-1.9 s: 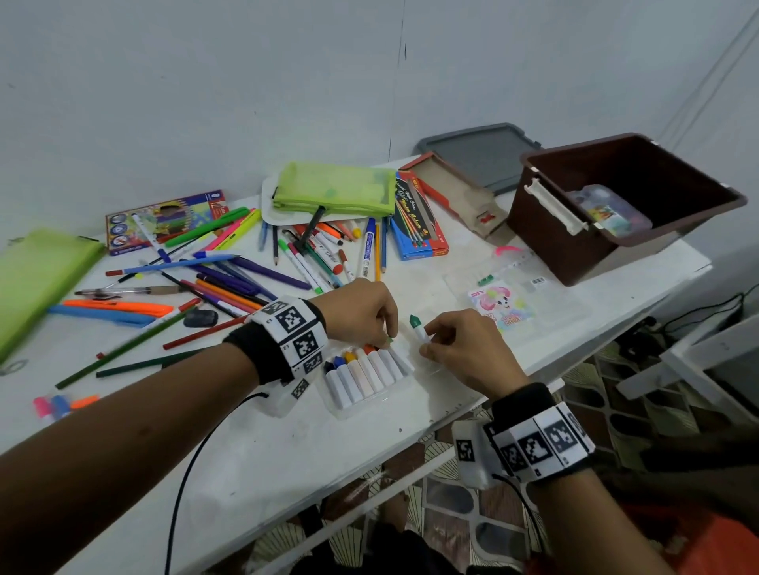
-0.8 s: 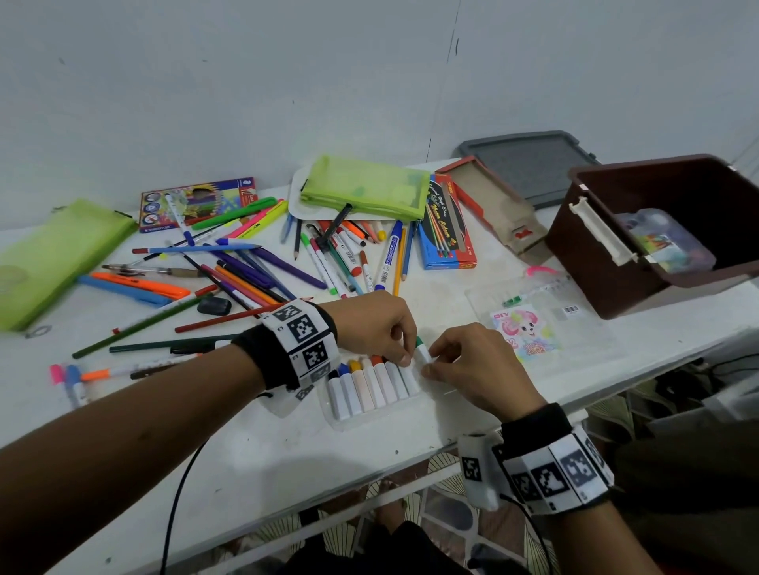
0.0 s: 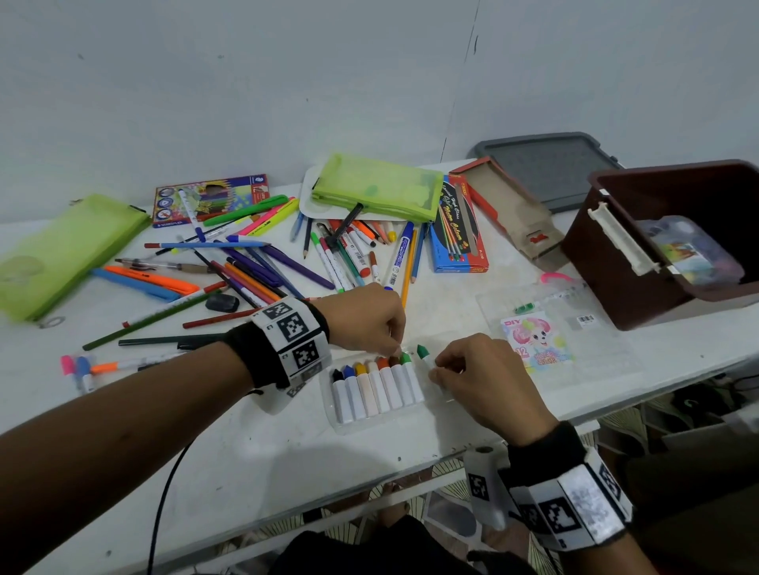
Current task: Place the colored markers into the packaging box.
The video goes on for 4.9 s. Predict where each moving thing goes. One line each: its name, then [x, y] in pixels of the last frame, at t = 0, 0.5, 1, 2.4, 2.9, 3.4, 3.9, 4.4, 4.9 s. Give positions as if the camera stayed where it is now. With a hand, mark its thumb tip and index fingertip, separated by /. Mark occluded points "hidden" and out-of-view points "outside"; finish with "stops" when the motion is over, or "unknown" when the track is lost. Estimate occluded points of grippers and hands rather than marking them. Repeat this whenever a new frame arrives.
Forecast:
green-tipped white marker: [428, 362] [418, 368] [420, 375] stops
yellow-tipped white marker: hidden hidden hidden hidden hidden hidden hidden [390, 213] [487, 291]
lime green pencil pouch: [378, 187] [378, 187] [378, 187] [353, 183] [389, 164] [405, 175] [429, 190] stops
black marker pen: [346, 222] [346, 222] [346, 222] [338, 221] [374, 181] [380, 214] stops
left hand: [403, 347]/[397, 344] [403, 349]/[396, 350] [403, 349]/[397, 348] [308, 233]/[310, 238] [347, 235]/[363, 226] [347, 232]/[357, 238] [356, 241]/[364, 242] [347, 233]/[354, 230] [429, 323]/[431, 321]
right hand: [428, 367]/[432, 362] [413, 371]/[415, 360] [419, 367]/[418, 365] [384, 214]/[363, 196] [427, 175]/[402, 169] [414, 214]/[412, 186] [381, 222]/[398, 221] [407, 212]/[413, 215] [482, 301]/[476, 291]

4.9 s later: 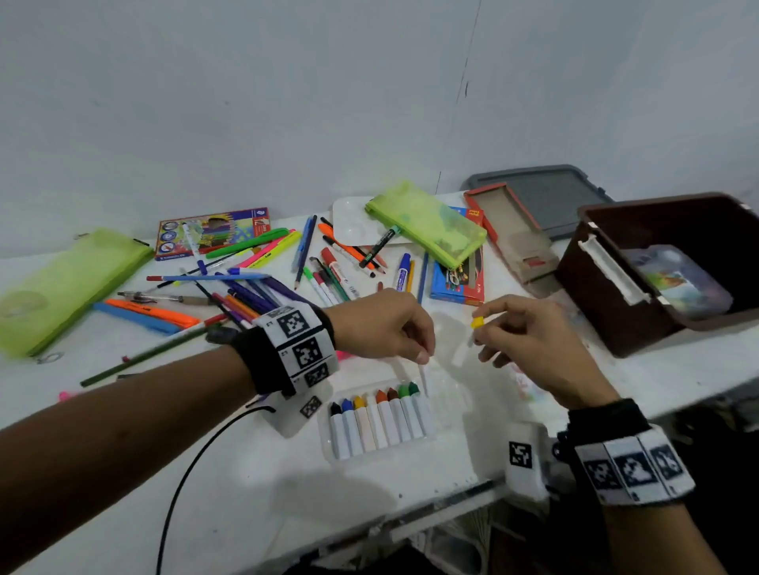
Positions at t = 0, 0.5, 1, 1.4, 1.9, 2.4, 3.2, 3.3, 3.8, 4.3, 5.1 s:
red-tipped white marker: [426, 377] [436, 411] stops
yellow-tipped white marker: [485, 324] [476, 373] [454, 379] [445, 393] [441, 398] [442, 400] [445, 397] [444, 400] [441, 401] [446, 406] [447, 406]
left hand: [429, 356]/[431, 354] [443, 393]/[443, 377] [445, 392]/[436, 375] [447, 387]/[435, 385] [443, 396]/[434, 382] [445, 392]/[446, 365] [446, 393]/[443, 366] [446, 392]/[442, 366] [438, 399]/[438, 371] [405, 364]/[404, 352] [205, 282]/[208, 278]
right hand: [481, 333]/[474, 323] [476, 371]/[470, 373] [448, 379]/[446, 374] [444, 386]/[443, 388] [448, 399]/[441, 389] [449, 408]/[444, 399] [454, 411]/[449, 407] [455, 413]/[449, 406] [452, 414]/[451, 405] [425, 383]/[435, 372] [254, 253]/[259, 258]

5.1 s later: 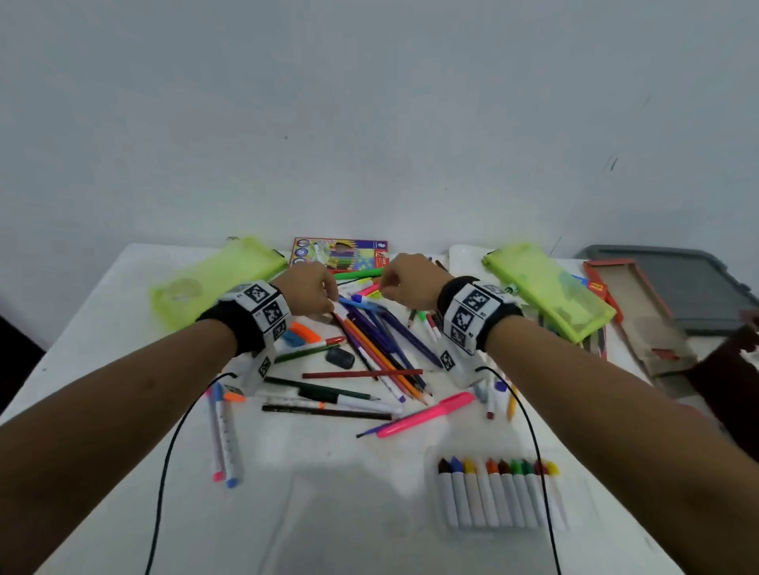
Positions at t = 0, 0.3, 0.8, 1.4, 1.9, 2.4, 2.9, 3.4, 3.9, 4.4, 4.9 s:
purple-tipped white marker: hidden hidden [380, 300] [536, 328] [541, 328] [506, 309] [459, 312] [373, 318] [399, 335] [382, 281] [444, 289]
black marker pen: [497, 303] [497, 303] [497, 303] [524, 304] [522, 315] [484, 326] stops
red-capped whiteboard marker: [461, 332] [461, 332] [461, 332] [461, 332] [459, 340] [401, 273] [321, 301] [292, 281] [275, 285] [268, 286] [260, 287]
bright green pen: [358, 274] [358, 274] [358, 274] [358, 274] [358, 274] [358, 274] [358, 274] [358, 274] [358, 274] [361, 271] [382, 283]
left hand: [332, 304]/[334, 300] [330, 307]/[332, 304] [313, 317]/[316, 315] [440, 326]/[440, 327] [453, 344]/[462, 335] [401, 279]/[393, 275] [323, 292]/[327, 292] [287, 293]/[284, 281] [271, 297]/[263, 284] [302, 275]/[309, 270] [369, 293]/[368, 290]
right hand: [384, 287]/[384, 292] [371, 308]/[373, 305] [389, 305]/[393, 309] [544, 334]/[550, 336] [551, 329]/[548, 329] [514, 312]/[516, 317] [464, 316]/[467, 315] [374, 326]/[382, 320] [402, 343]/[412, 339] [381, 284]/[386, 285] [447, 299]/[464, 302]

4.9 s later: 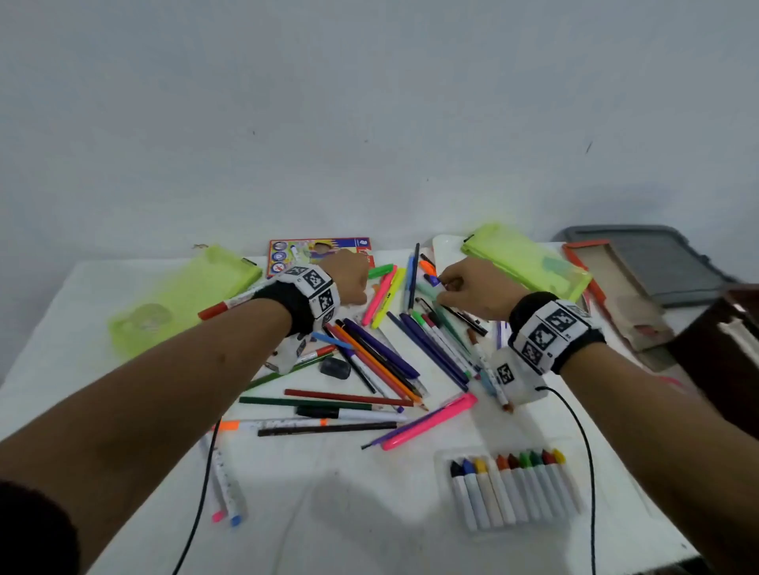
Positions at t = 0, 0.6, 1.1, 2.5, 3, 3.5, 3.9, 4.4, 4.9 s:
purple-tipped white marker: [438, 286] [592, 416] [599, 456] [585, 476] [587, 476] [594, 459] stops
red and blue marker packaging box: [571, 328] [571, 328] [571, 328] [571, 328] [571, 328] [589, 325] [595, 320] [570, 336] [479, 403]
left hand: [358, 295]/[357, 291] [544, 393]/[541, 393] [584, 446]/[567, 445] [574, 453]/[558, 439] [572, 451]/[555, 438] [588, 361]/[598, 340] [621, 374]/[597, 362] [568, 381]/[569, 313] [436, 478]/[447, 378]
right hand: [442, 296]/[460, 298] [590, 427]/[599, 429] [597, 464]/[600, 451] [597, 482]/[584, 470] [597, 488]/[586, 469] [605, 473]/[596, 456] [608, 477]/[599, 460] stops

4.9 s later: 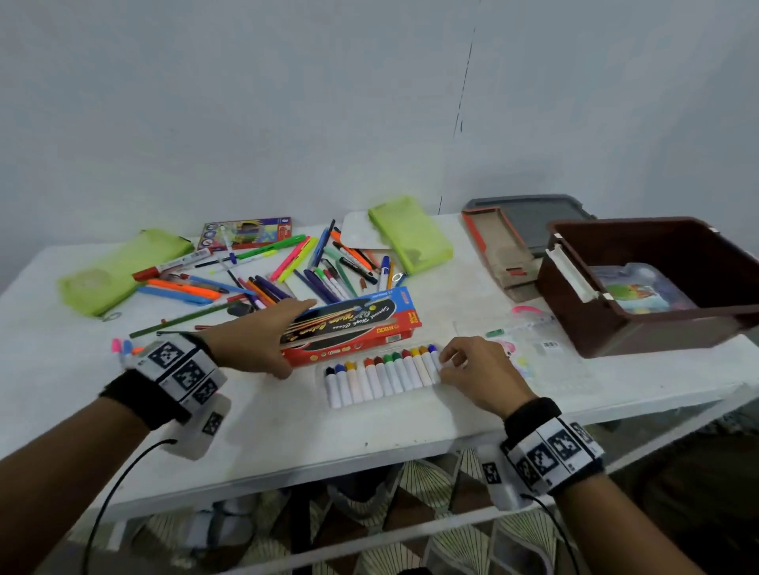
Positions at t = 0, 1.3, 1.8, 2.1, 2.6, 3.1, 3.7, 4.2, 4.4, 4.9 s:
red and blue marker packaging box: [349, 326] [257, 383] [251, 382] [251, 386] [274, 370] [286, 375] [274, 381] [257, 388] [251, 386] [244, 395]
left hand: [295, 372]/[315, 303] [320, 387]/[338, 334] [321, 371]/[303, 336] [320, 379]/[332, 334] [344, 363]/[345, 321] [345, 360]/[353, 327] [325, 377]/[339, 331] [315, 380]/[325, 334] [314, 392]/[324, 336] [314, 409]/[317, 350]
right hand: [444, 370]/[441, 363] [352, 399]/[357, 347] [337, 368]/[331, 356] [331, 373]/[337, 374] [343, 365]/[355, 376] [343, 377]/[361, 383] [353, 411]/[350, 357] [353, 403]/[351, 353] [349, 401]/[351, 353] [345, 409]/[344, 358]

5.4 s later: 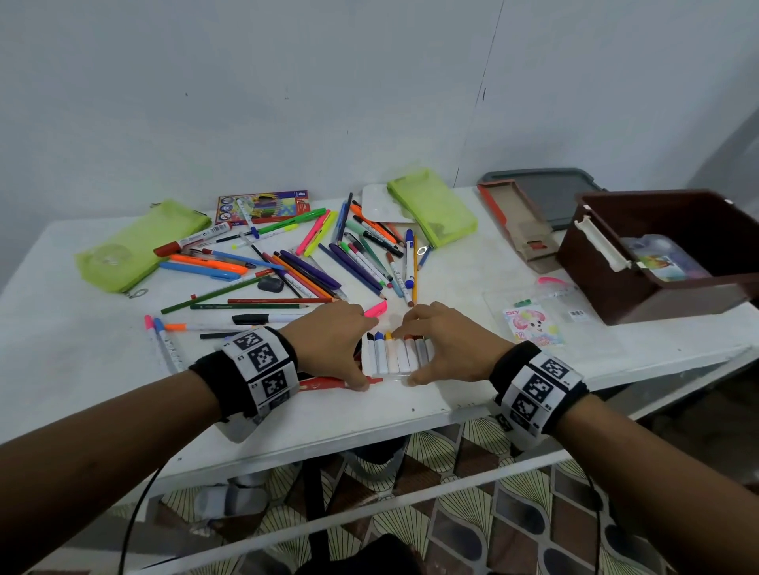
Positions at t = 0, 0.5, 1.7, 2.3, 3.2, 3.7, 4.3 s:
red and blue marker packaging box: [305, 371] [302, 366] [357, 358] [386, 310] [380, 282] [361, 279] [355, 276]
left hand: [377, 382]/[374, 324] [379, 394]/[386, 313] [431, 361]/[424, 271] [451, 298]/[439, 225] [411, 265]/[378, 207] [374, 245]/[371, 208] [370, 247]/[361, 196]
right hand: [402, 379]/[391, 332] [401, 391]/[388, 331] [433, 320]/[423, 315] [456, 298]/[440, 283] [410, 231]/[398, 207] [386, 228]/[371, 201] [367, 225]/[359, 207]

